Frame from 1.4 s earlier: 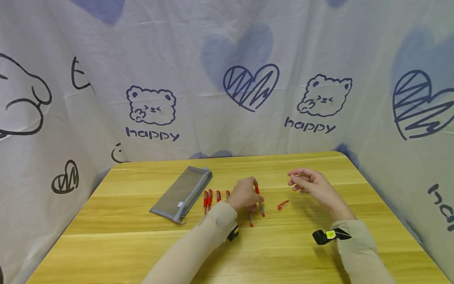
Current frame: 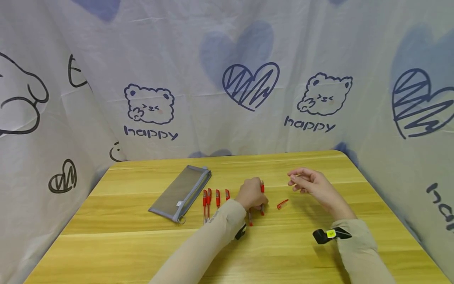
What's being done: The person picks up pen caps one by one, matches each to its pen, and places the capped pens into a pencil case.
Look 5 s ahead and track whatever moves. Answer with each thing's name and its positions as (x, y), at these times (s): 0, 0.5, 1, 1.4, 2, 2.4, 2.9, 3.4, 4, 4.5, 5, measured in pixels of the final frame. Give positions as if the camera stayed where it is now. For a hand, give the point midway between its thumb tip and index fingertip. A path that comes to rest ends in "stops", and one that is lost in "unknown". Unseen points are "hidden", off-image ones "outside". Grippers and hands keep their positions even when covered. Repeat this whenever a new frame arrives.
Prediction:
red gel pen: (262, 199) (263, 199) (261, 199) (258, 200) (253, 202) (250, 206) (248, 208) (245, 210) (246, 211) (248, 213) (249, 214)
red pen cap: (282, 204) (282, 204) (282, 204) (282, 204) (281, 204) (281, 206) (280, 207) (281, 205) (284, 202) (282, 192) (282, 184)
left hand: (261, 194) (262, 192) (260, 191) (257, 193) (252, 197) (251, 200) (247, 202) (244, 203) (246, 206) (247, 207) (248, 209)
right hand: (285, 174) (286, 174) (279, 185) (275, 193) (272, 203) (273, 204) (275, 205) (274, 204) (275, 196) (278, 185) (279, 178)

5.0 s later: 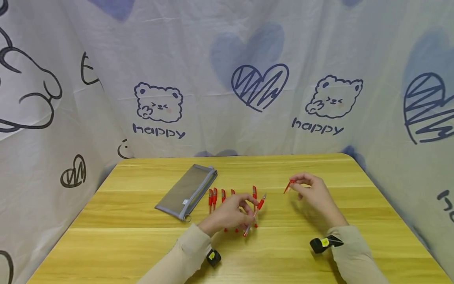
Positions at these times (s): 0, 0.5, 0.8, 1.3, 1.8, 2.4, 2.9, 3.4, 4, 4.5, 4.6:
red pen cap: (288, 186) (286, 185) (284, 184) (277, 188) (272, 191) (267, 195) (266, 195) (266, 194) (266, 195) stops
right hand: (285, 180) (284, 178) (283, 178) (276, 181) (272, 184) (267, 186) (266, 186) stops

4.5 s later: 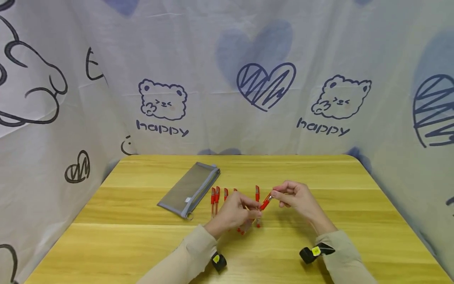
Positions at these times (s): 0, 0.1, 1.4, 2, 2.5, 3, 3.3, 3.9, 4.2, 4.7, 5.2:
red gel pen: (256, 214) (257, 214) (266, 210) (270, 207) (272, 208) (276, 208) stops
red pen cap: (269, 198) (269, 198) (271, 192) (268, 191) (269, 192) (276, 191) stops
left hand: (260, 207) (260, 207) (266, 203) (269, 196) (270, 196) (270, 193) (263, 190) (246, 181) (233, 174) (216, 176) (201, 183)
right hand: (269, 190) (269, 190) (280, 175) (289, 171) (293, 170) (295, 170) (293, 171) (291, 173) (291, 174) (287, 176) (280, 180)

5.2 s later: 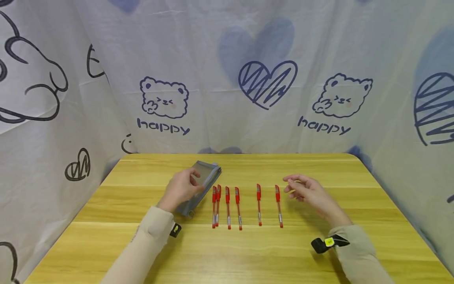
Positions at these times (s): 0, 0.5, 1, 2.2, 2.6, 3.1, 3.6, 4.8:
gray mesh pencil case: (196, 188) (197, 187) (190, 189) (182, 194) stops
left hand: (202, 181) (200, 186) (194, 186) (185, 186) stops
right hand: (281, 178) (270, 182) (257, 184) (223, 183) (215, 184) (208, 188) (207, 189) (208, 198)

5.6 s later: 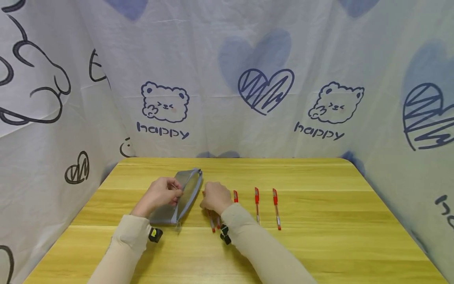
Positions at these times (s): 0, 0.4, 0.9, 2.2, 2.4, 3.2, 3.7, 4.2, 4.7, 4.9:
red gel pen: (210, 212) (209, 204) (209, 197) (199, 191) (195, 190) hidden hidden hidden hidden hidden
left hand: (183, 190) (183, 188) (184, 185) (189, 181) (189, 180) (187, 180) stops
right hand: (205, 200) (207, 190) (207, 184) (203, 174) (201, 174) (204, 176) (209, 179) (214, 181) (214, 186) (213, 188)

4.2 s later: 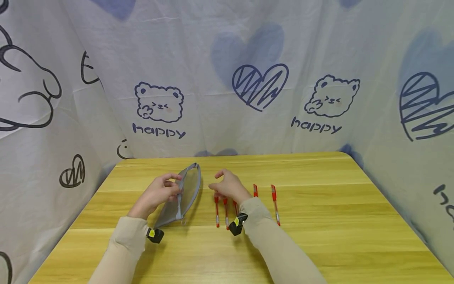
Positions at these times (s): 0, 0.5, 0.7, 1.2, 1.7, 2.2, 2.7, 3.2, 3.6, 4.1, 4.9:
red gel pen: (217, 207) (217, 207) (217, 207) (215, 208) (212, 208) (212, 209) (214, 206) (210, 196) (207, 190) (205, 188) (200, 188)
right hand: (211, 180) (211, 185) (210, 187) (209, 192) (207, 197) (207, 197) (209, 192) (207, 184) (206, 179) (205, 176) (201, 176)

